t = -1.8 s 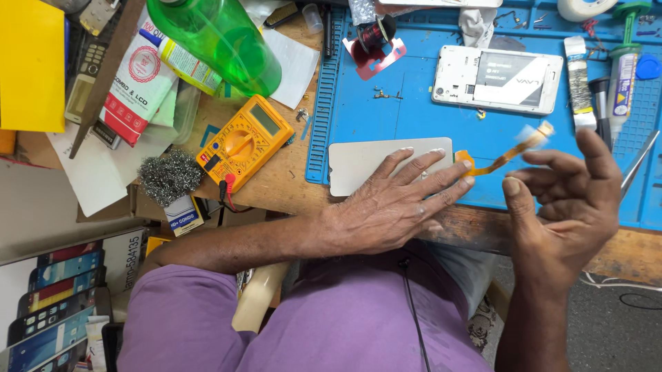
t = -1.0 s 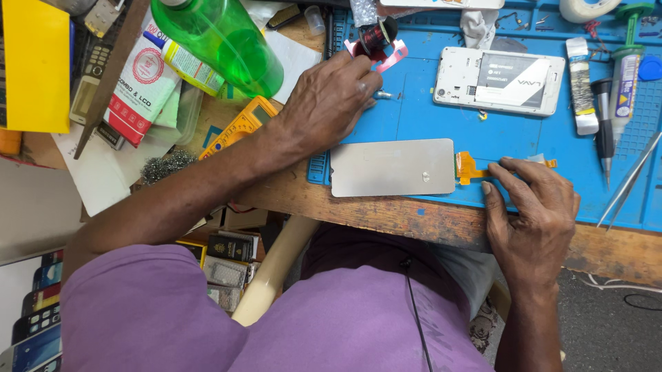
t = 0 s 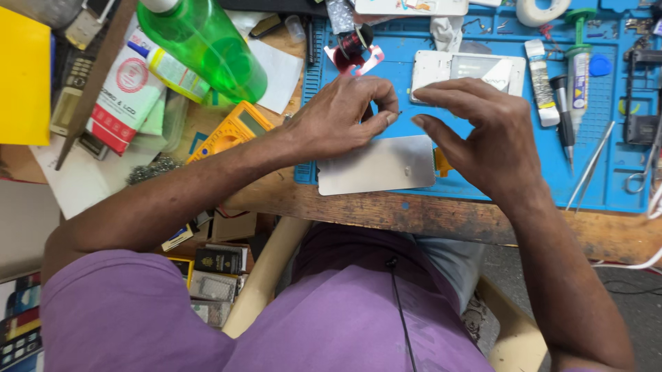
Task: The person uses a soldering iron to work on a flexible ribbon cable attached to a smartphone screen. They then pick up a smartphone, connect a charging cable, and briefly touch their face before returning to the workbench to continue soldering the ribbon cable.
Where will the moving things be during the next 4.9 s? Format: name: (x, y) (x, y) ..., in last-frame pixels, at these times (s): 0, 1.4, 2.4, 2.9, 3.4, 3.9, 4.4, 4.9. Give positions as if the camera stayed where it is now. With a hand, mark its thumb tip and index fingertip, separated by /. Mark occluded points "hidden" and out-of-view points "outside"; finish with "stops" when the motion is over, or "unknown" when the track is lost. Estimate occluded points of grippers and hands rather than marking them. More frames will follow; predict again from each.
silver phone screen with orange ribbon cable: (376, 167) (376, 167) (376, 167) (386, 164) (379, 151) (376, 153) (374, 152) (366, 151)
small scrap of thin wire: (398, 113) (406, 117) (375, 87) (389, 91) stops
left hand: (390, 116)/(383, 115) (400, 116)/(394, 117) (361, 84)/(373, 73) (402, 176)/(429, 154) (435, 201)/(465, 165) (437, 208)/(470, 167) (442, 209)/(477, 172) (463, 209)/(492, 166)
right hand: (420, 119)/(420, 96) (419, 122)/(419, 115) (498, 91)/(500, 89) (536, 168)/(550, 150) (518, 160)/(528, 148) (519, 167)/(525, 154) (526, 174)/(533, 160) (509, 181)/(520, 173)

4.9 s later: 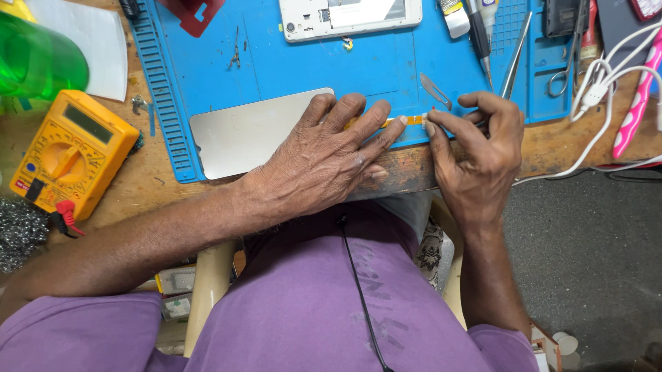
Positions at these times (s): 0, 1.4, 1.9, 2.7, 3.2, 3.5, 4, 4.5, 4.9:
left hand: (382, 175)/(400, 119) (383, 180)/(397, 127) (377, 151)/(391, 133) (370, 154)/(397, 128) (370, 162)/(397, 126) (379, 172)/(400, 128) (374, 168)/(393, 130) (393, 133)/(383, 120) (392, 133)/(383, 124)
right hand: (426, 128)/(434, 117) (463, 131)/(467, 120) (427, 139)/(431, 129) (396, 181)/(429, 124) (402, 176)/(426, 121) (405, 176)/(425, 121) (409, 177)/(425, 129) stops

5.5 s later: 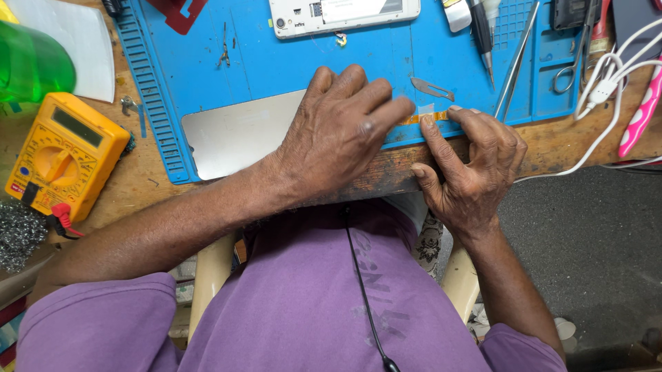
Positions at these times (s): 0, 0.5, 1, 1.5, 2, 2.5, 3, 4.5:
left hand: (389, 123)/(393, 118) (381, 135)/(392, 127) (381, 138)/(389, 128) (382, 137)/(389, 129) (381, 140)/(391, 128) (380, 140)/(395, 126) (383, 137)/(391, 126) (378, 127)/(395, 123)

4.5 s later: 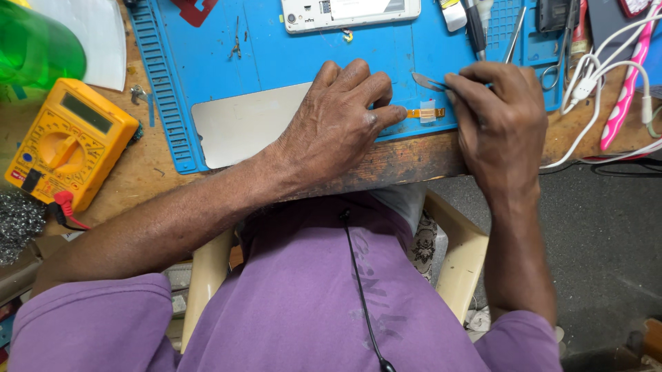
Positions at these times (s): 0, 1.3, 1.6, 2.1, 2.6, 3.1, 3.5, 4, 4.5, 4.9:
steel scalpel blade: (431, 83) (473, 122) (430, 101) (425, 102) stops
right hand: (452, 97)/(454, 84) (483, 121)/(493, 122) (436, 102)/(452, 102) (429, 97)/(446, 101) stops

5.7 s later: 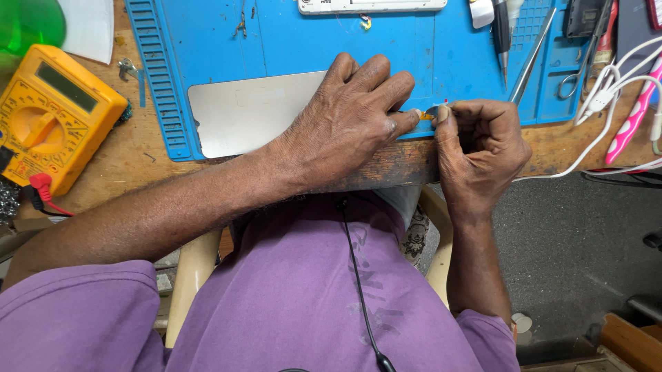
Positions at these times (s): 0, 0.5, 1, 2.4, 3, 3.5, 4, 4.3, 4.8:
steel scalpel blade: (435, 111) (438, 107) (430, 111) (427, 112) (427, 112) (427, 112) (429, 112) (429, 113) (450, 99)
right hand: (443, 109)/(460, 117) (447, 104)/(458, 101) (437, 106)/(446, 110) (429, 108)/(440, 113) (431, 107)/(442, 112) (431, 107)/(442, 113) (431, 108)/(441, 113) (432, 109)/(442, 114) (462, 95)/(476, 89)

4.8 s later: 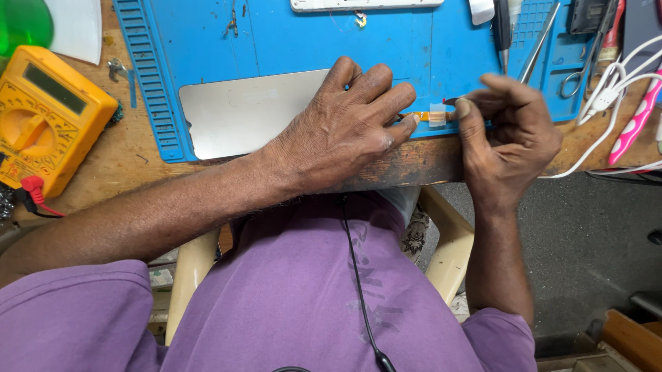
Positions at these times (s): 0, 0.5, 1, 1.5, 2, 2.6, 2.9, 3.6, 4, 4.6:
silver phone screen with orange ribbon cable: (257, 112) (267, 147) (282, 175) (280, 114) (263, 96) (255, 104) (254, 107) (260, 94) stops
steel scalpel blade: (453, 101) (475, 80) stops
yellow-handled soldering iron: hidden hidden hidden hidden hidden (583, 122) (606, 6) outside (657, 68) outside
flux syringe with green plunger: outside outside outside outside outside outside outside (630, 52) (550, 52) (615, 39)
left hand: (389, 134)/(410, 118) (380, 158)/(412, 141) (375, 168)/(422, 163) (395, 125)/(425, 128) (396, 118)/(423, 118) (389, 124)/(414, 124) (389, 128)/(416, 125) (393, 106)/(415, 108) (393, 109)/(413, 106) (389, 110)/(408, 107)
right hand: (465, 98)/(479, 92) (589, 126)/(609, 119) outside outside outside (551, 92)/(583, 64) (547, 16)/outside (588, 72)/(655, 68) (532, 72)/outside (592, 61)/(626, 64)

